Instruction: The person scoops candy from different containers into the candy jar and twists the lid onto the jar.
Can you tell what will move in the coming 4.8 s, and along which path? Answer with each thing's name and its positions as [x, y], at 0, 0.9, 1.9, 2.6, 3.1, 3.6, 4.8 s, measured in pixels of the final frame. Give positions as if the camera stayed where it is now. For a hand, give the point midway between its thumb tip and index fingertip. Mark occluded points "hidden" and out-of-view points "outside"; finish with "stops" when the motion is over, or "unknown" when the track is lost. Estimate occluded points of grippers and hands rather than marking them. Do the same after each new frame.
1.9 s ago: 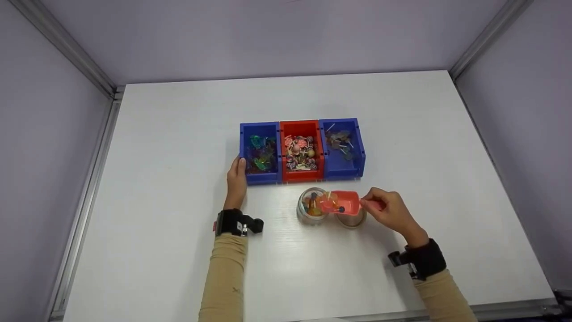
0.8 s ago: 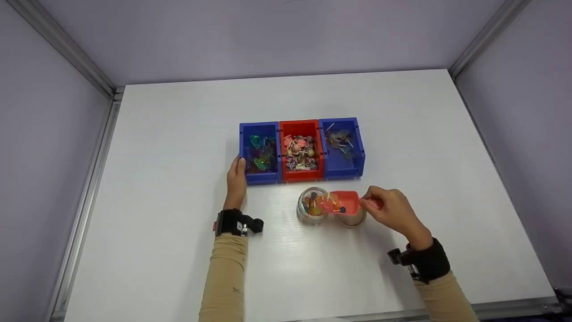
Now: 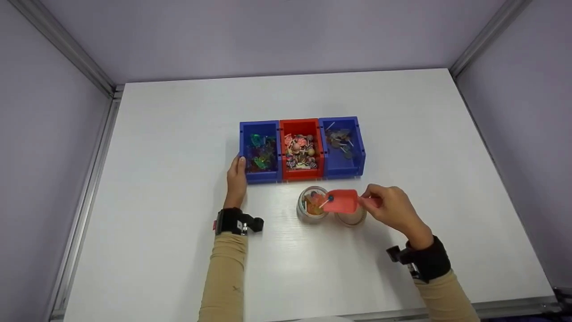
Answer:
pink plastic scoop: [346, 201] [345, 201] [357, 173] [354, 168] [351, 165] [344, 160] [346, 152]
right hand: [363, 200] [361, 200] [370, 180] [364, 171] [360, 167] [351, 156] [351, 158]

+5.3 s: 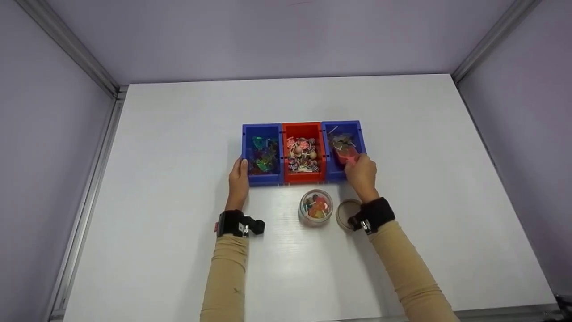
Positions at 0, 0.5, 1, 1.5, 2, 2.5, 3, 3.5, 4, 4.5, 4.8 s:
right hand: [351, 161] [348, 163] [348, 160] [349, 158] [348, 157] [349, 160] [350, 158] [351, 159] [357, 163] [362, 169] [364, 170]

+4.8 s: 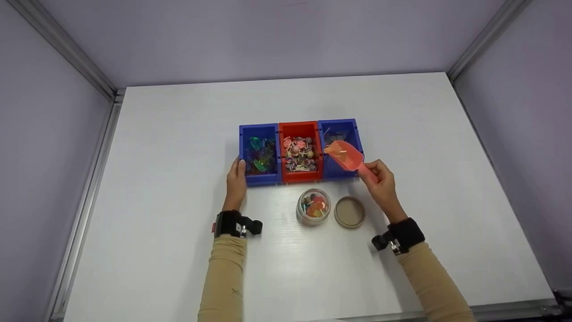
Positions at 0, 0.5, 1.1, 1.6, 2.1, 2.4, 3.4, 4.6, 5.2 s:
pink plastic scoop: [349, 157] [347, 173] [344, 196] [344, 200] [342, 199] [338, 200] [338, 200] [350, 166] [349, 161]
right hand: [361, 168] [361, 180] [360, 196] [361, 199] [359, 197] [356, 197] [352, 197] [360, 171] [358, 166]

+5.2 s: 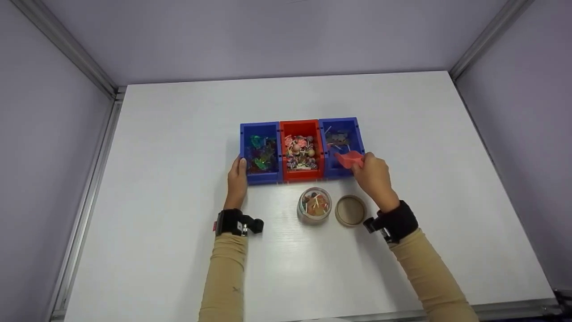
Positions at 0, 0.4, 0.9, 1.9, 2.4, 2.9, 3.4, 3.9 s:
pink plastic scoop: [350, 160] [347, 162] [341, 160] [344, 149] [343, 146] stops
right hand: [360, 165] [356, 165] [347, 158] [350, 154] stops

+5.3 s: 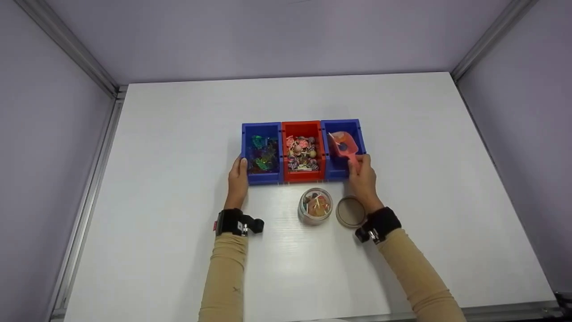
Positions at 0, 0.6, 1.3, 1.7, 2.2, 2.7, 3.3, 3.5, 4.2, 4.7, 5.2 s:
pink plastic scoop: [346, 147] [352, 151] [350, 171] [350, 185] [349, 197] [348, 203] [348, 202] [348, 203] [344, 202] [345, 202] [351, 185]
right hand: [352, 159] [362, 166] [367, 179] [367, 191] [366, 202] [364, 207] [365, 205] [365, 204] [361, 202] [361, 202] [366, 188]

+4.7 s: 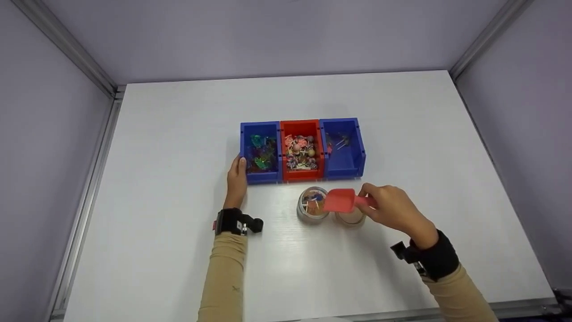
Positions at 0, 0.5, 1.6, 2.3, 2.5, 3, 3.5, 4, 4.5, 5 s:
pink plastic scoop: [344, 200] [350, 184] [344, 162] [344, 152] [346, 153] [344, 162] [340, 158] [338, 150] stops
right hand: [360, 200] [365, 187] [355, 163] [352, 155] [355, 155] [352, 160] [350, 160] [343, 154] stops

